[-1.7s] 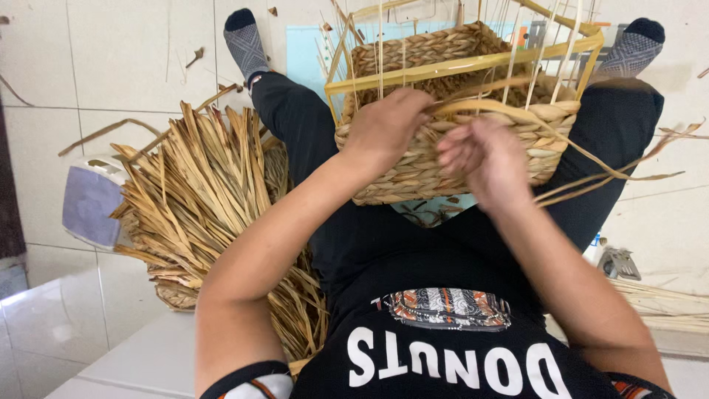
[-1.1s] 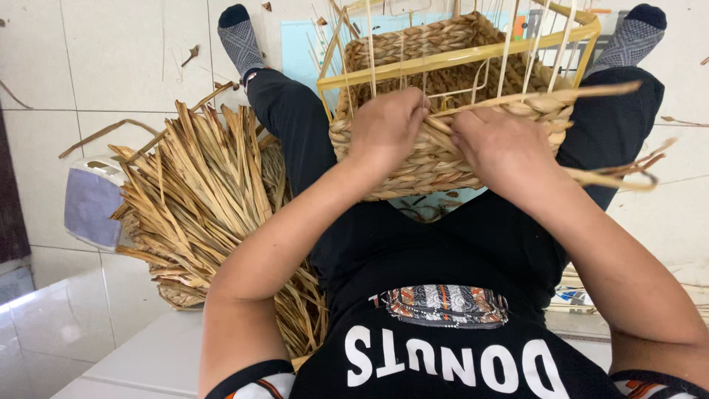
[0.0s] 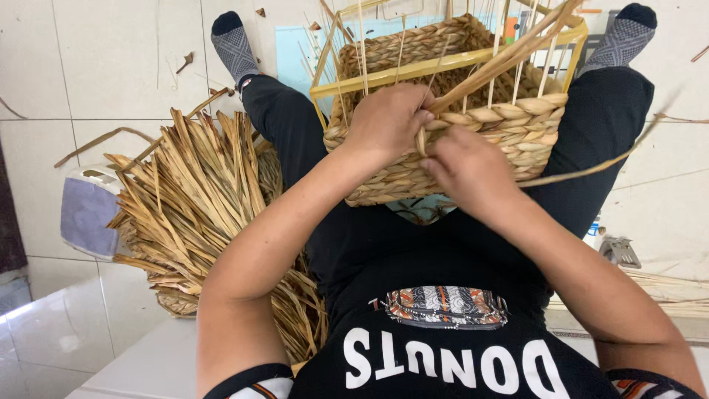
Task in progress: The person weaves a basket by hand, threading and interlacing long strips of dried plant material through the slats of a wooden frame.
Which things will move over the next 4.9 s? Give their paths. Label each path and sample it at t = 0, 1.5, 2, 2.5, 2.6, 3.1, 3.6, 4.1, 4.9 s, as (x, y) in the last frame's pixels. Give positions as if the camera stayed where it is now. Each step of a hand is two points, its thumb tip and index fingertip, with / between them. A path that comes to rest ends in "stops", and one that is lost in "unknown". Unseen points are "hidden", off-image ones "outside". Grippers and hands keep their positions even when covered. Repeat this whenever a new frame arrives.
woven basket with yellow frame: (445, 105) (444, 103) (440, 103) (445, 101) (445, 101) (446, 89) (436, 103) (434, 96) (437, 90)
left hand: (432, 115)/(425, 110) (407, 142)/(412, 148) (404, 131)/(410, 128) (399, 142)/(409, 143) (400, 136)/(410, 131) (353, 24)/(336, 29) (447, 123)/(422, 133) (443, 59)/(443, 65) (412, 125)/(418, 106)
right hand: (426, 168)/(440, 160) (421, 155)/(420, 133) (419, 163)/(416, 146) (417, 158)/(420, 139) (415, 155)/(420, 140) (436, 186)/(449, 150) (490, 130)/(492, 104) (490, 145)/(486, 136) (509, 154)/(508, 153)

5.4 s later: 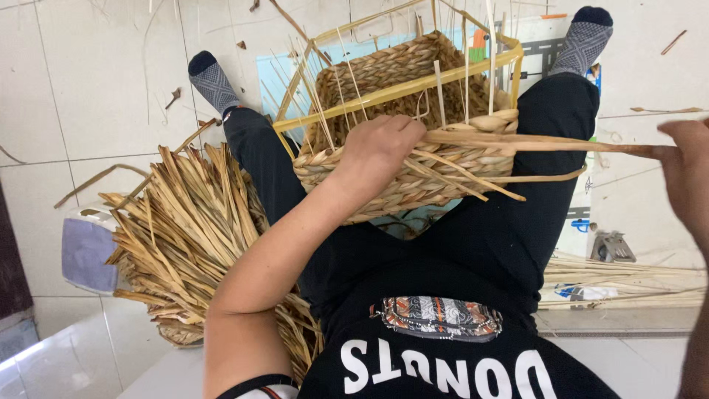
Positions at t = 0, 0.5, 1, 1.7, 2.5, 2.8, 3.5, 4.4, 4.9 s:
woven basket with yellow frame: (404, 122) (415, 123) (408, 117) (393, 120) (391, 122) (395, 125) (385, 119) (383, 123) (379, 122)
left hand: (406, 144)/(417, 132) (427, 144)/(428, 127) (412, 143)/(413, 136) (417, 125)/(410, 131) (431, 128)/(431, 120) (424, 141)/(426, 132) (429, 128)/(427, 125) (444, 126)/(444, 119) (450, 116)/(449, 112)
right hand: (652, 129)/(656, 120) (477, 130)/(473, 119) (424, 125)/(423, 109) (456, 129)/(456, 124) (487, 110)/(486, 104) (452, 117)/(451, 114) (506, 115)/(517, 72) (504, 137)/(490, 106) (467, 143)/(467, 124)

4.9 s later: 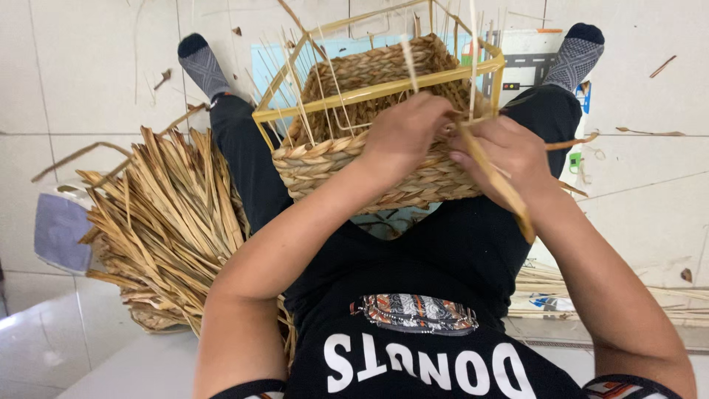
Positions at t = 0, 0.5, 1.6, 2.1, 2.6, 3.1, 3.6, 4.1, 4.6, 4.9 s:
long dried plant strip: hidden hidden hidden (185, 264) (234, 224) (323, 191) (441, 136) (476, 161) (491, 128) (560, 138)
left hand: (451, 118)/(450, 114) (444, 115)/(442, 120) (154, 254)/(137, 263) (188, 242)/(189, 258) (219, 214)/(218, 205) (216, 182)/(216, 170) (315, 168)/(310, 156) (464, 169)/(463, 155) (450, 133)/(446, 132) (448, 145)/(444, 149)
right hand: (466, 146)/(468, 126) (479, 128)/(482, 118) unknown

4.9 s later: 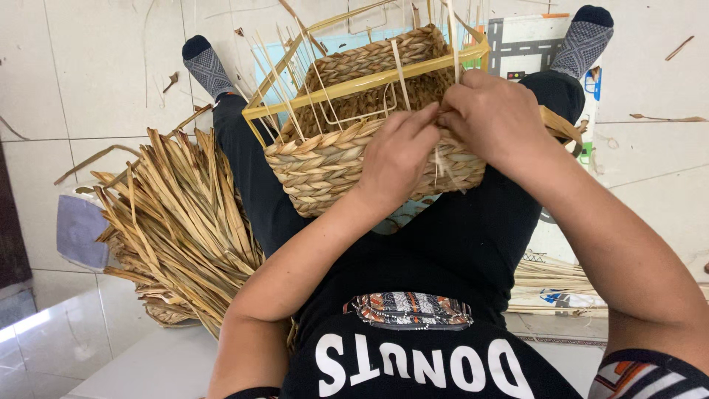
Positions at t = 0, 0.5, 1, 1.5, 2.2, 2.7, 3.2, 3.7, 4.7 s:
long dried plant strip: (548, 120) (565, 130) (478, 106) (556, 188) (495, 151) (501, 97) (512, 62) (423, 24) (409, 32)
left hand: (433, 131)/(429, 136) (448, 109)/(451, 101) (458, 121)/(459, 113) (454, 122)/(450, 115) (469, 98)/(463, 107) (479, 109)/(473, 103) (474, 96)/(471, 93) (470, 95)/(465, 90) (463, 111)/(468, 104)
right hand: (443, 118)/(453, 109) (478, 140)/(488, 131) (499, 97)/(500, 88) (461, 107)/(462, 105) (494, 116)/(507, 116) (508, 95)/(526, 88) (475, 135)/(486, 131) (478, 58)/(489, 51) (521, 64)/(535, 64)

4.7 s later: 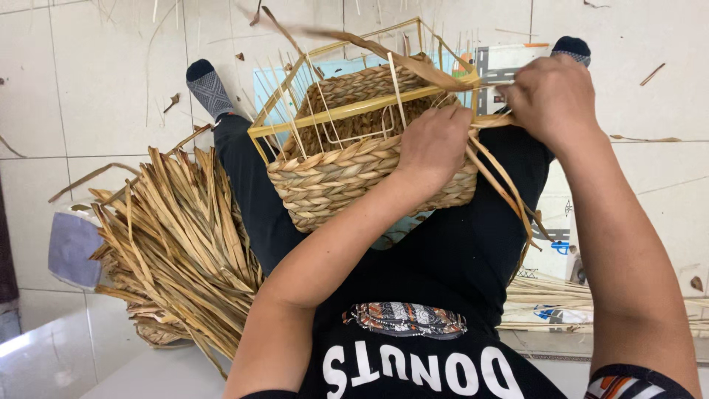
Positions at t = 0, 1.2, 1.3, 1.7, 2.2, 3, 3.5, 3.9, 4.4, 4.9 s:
woven basket with yellow frame: (371, 133) (379, 132) (377, 128) (372, 138) (467, 162) (450, 143) (454, 139) (457, 134) stops
long dried plant strip: (404, 61) (621, 126) (619, 113) (518, 123) (543, 215) (443, 204) (456, 210) (504, 236) (498, 242) (399, 202)
left hand: (457, 133)/(460, 126) (496, 112)/(502, 105) (496, 110)/(500, 105) (479, 134)/(482, 118) (441, 183)/(437, 177) (334, 147)/(332, 144) (343, 150)/(340, 146) (347, 153)/(346, 145) (355, 147)/(354, 142) (353, 144)/(348, 143)

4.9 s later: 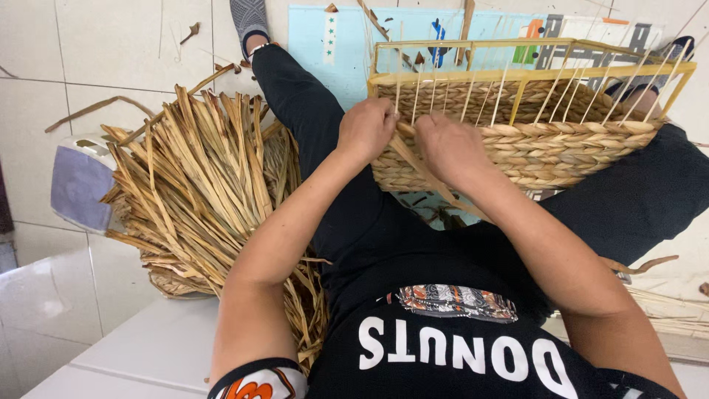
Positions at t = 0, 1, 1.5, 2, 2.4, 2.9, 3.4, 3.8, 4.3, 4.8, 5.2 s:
woven basket with yellow frame: (518, 122) (518, 130) (517, 127) (513, 122) (516, 122) (517, 124) (513, 118) (490, 120) (469, 114) (460, 108) (457, 106)
long dried plant strip: (443, 191) (550, 140) (570, 157) (568, 168) (577, 172) (447, 176) stops
left hand: (395, 118)/(389, 117) (404, 132)/(403, 124) (408, 123)/(406, 123) (411, 115)/(417, 105) (425, 128)/(427, 120) (418, 132)/(423, 125) (418, 121)/(420, 117) (428, 114)/(425, 113) (159, 213)/(161, 218) (202, 234)/(195, 236) (187, 242)/(183, 239)
right hand: (421, 137)/(428, 135) (421, 128)/(417, 114) (454, 129)/(455, 114) (448, 132)/(457, 129) (460, 119)/(459, 116) (426, 120)/(429, 123) (451, 129)/(453, 111) (452, 128)/(471, 132) (536, 100)/(537, 101) (522, 123)/(524, 117) (512, 131)/(520, 125)

